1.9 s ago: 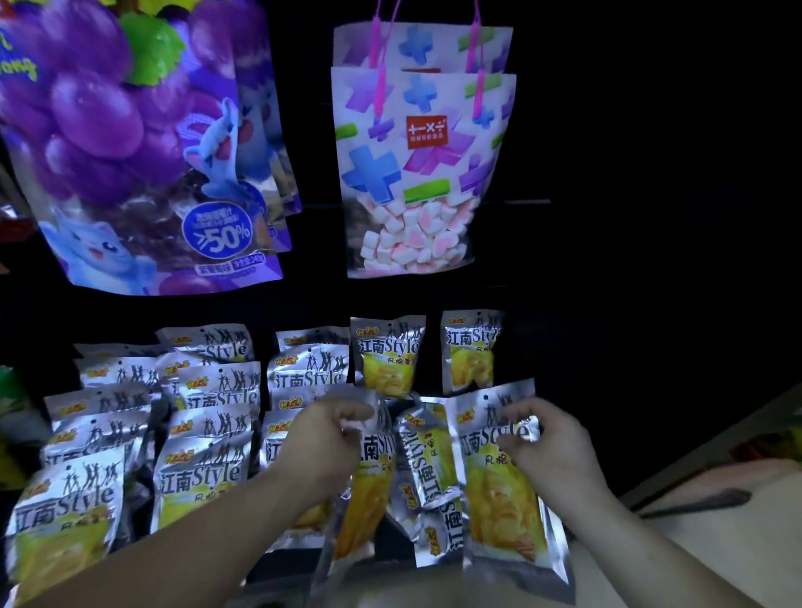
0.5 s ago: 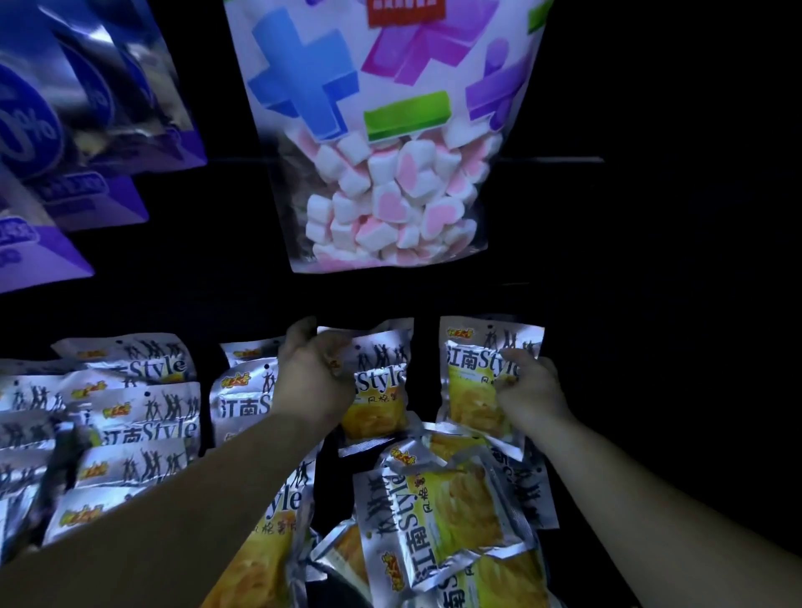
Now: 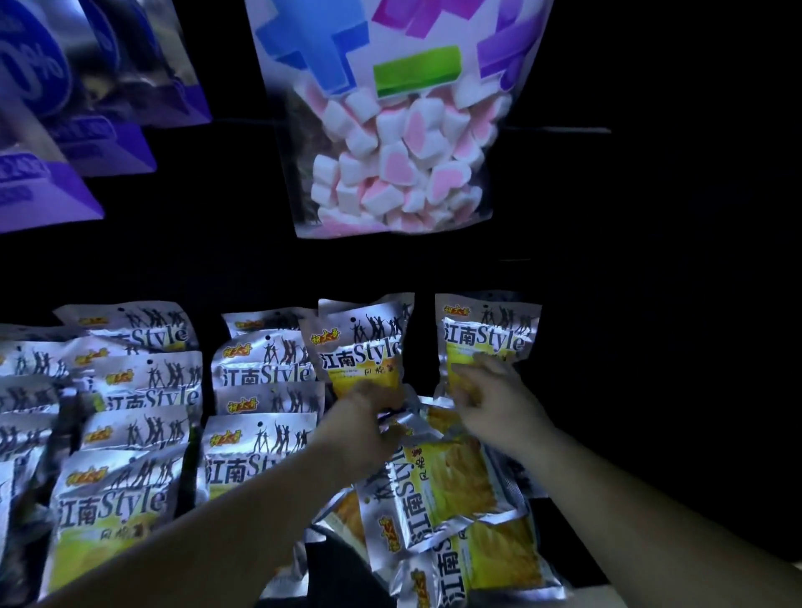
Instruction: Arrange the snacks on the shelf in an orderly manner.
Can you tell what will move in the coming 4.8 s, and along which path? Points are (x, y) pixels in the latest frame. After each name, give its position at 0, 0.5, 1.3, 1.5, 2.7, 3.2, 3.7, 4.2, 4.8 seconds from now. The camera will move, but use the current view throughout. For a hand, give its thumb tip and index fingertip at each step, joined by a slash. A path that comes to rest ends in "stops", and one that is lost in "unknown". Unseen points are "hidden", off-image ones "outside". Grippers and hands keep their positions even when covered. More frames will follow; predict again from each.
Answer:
silver and yellow snack packet: (361, 357) (360, 364) (364, 361) (368, 358) (367, 389) stops
silver and yellow snack packet: (482, 351) (487, 353) (489, 359) (487, 353) hidden (477, 370) (478, 374) (474, 382) (474, 382)
silver and yellow snack packet: (449, 483) (449, 483) (449, 483) (449, 483) (449, 483) (462, 512) (471, 531) (441, 463) (398, 607)
left hand: (398, 427)/(405, 411) (437, 505)/(433, 445) (393, 439)/(389, 385) (392, 432)/(386, 369) unknown
right hand: (458, 391)/(454, 365) (468, 423)/(463, 406) (470, 407)/(470, 377) (452, 401)/(462, 361) unknown

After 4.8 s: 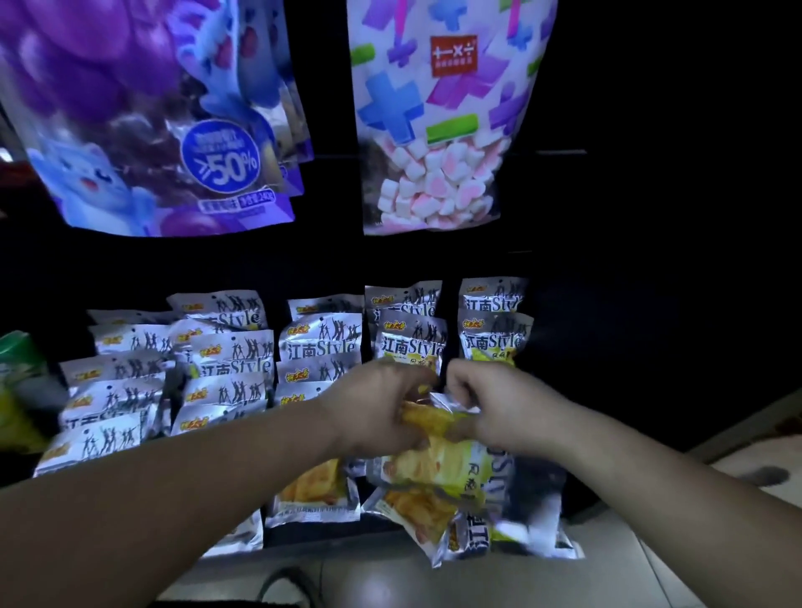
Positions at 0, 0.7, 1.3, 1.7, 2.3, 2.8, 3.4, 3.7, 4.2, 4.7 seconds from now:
silver and yellow snack packet: (449, 458) (439, 385) (436, 356) (403, 374) stops
silver and yellow snack packet: (417, 516) (417, 516) (417, 516) (417, 516) (444, 485) (467, 450) (418, 428) (419, 429) (406, 440) (397, 421)
left hand: (428, 440)/(436, 382) (422, 366)/(407, 359) (358, 392)/(378, 360) (393, 444)/(401, 440) (441, 492)/(445, 462) (462, 474)/(455, 419) (412, 445)/(407, 410) (415, 440)/(407, 417) (393, 441)/(388, 413) (435, 446)/(438, 444)
right hand: (444, 436)/(463, 402) (447, 378)/(462, 359) (456, 363)/(454, 355) (422, 383)/(414, 373) (477, 427)/(482, 408) (488, 411)/(514, 382) (434, 446)/(422, 415) (428, 438)/(423, 412) (414, 436)/(411, 405) (474, 434)/(474, 420)

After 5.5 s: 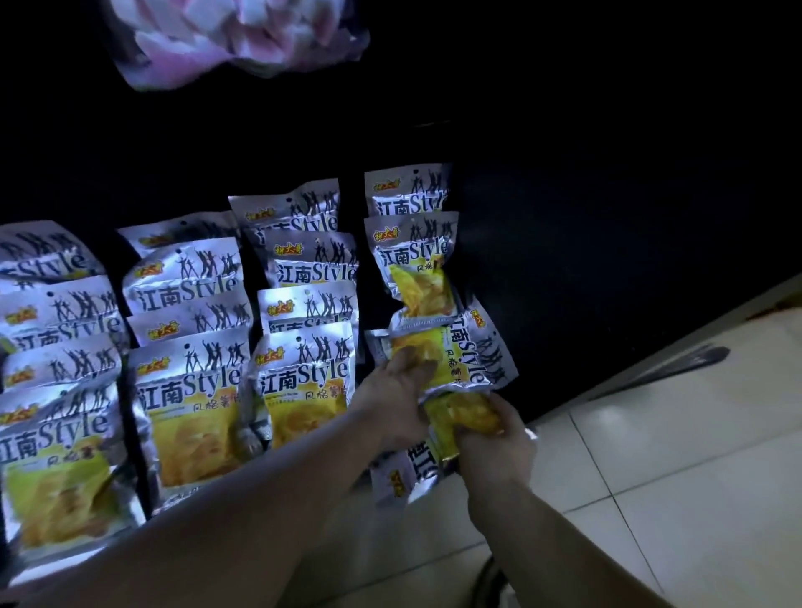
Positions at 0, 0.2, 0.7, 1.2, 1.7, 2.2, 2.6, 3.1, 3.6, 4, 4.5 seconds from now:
silver and yellow snack packet: (305, 386) (305, 386) (306, 393) (296, 404) stops
silver and yellow snack packet: (449, 439) (468, 461) (414, 492) (373, 488) (190, 463) (264, 427) (270, 405) (288, 398) (356, 436) (369, 421) (330, 371)
silver and yellow snack packet: (445, 353) (445, 353) (445, 353) (445, 353) (445, 353) (445, 353) (441, 358) (437, 386) (455, 427) (456, 433) (443, 336)
left hand: (424, 416)/(435, 358) (396, 389)/(404, 362) (325, 468)/(335, 395) (364, 424)/(361, 300) (277, 388)/(230, 365) (311, 430)/(304, 395) (299, 423)/(284, 357) (313, 404)/(286, 347) (379, 440)/(366, 370) (381, 395)/(350, 351) (366, 347)/(338, 295)
right hand: (460, 434)/(477, 387) (488, 440)/(491, 380) (463, 405)/(445, 356) (404, 398)/(393, 373) (346, 367)/(395, 361) (360, 380)/(359, 371) (386, 368)/(386, 342) (404, 397)/(415, 372) (443, 426)/(463, 420) (454, 452)/(473, 425) (440, 362)/(450, 332)

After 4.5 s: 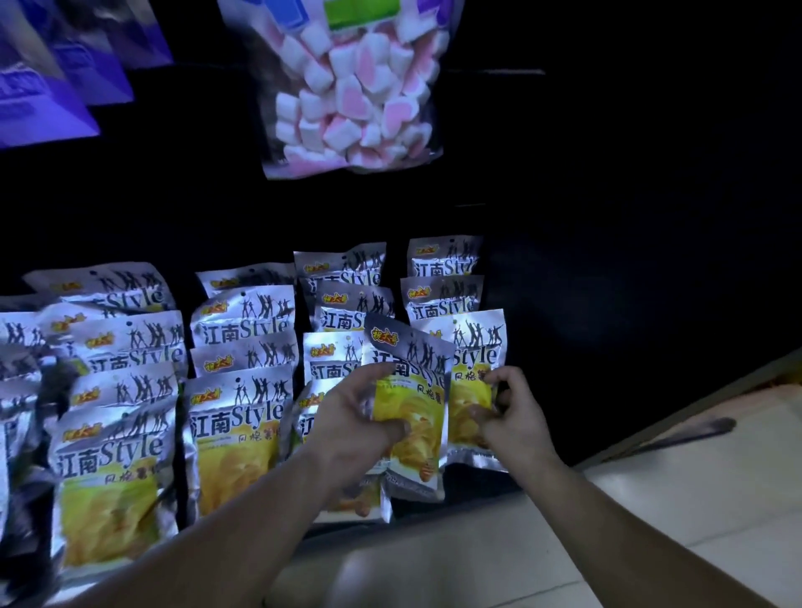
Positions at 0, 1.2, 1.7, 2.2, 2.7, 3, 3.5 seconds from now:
silver and yellow snack packet: (407, 407) (453, 403) (455, 415) (455, 411) (459, 416) stops
silver and yellow snack packet: (474, 386) (446, 327) stops
left hand: (416, 391)/(390, 343) (438, 426)/(436, 393) (443, 469)/(440, 413) (442, 462)/(438, 403) (456, 472)/(441, 410) (462, 470)/(445, 410) (427, 453)/(417, 410)
right hand: (470, 410)/(482, 384) (466, 414)/(464, 388) (461, 441)/(458, 395) (462, 451)/(462, 398) (466, 465)/(463, 413) (469, 461)/(466, 413) (439, 435)/(442, 406)

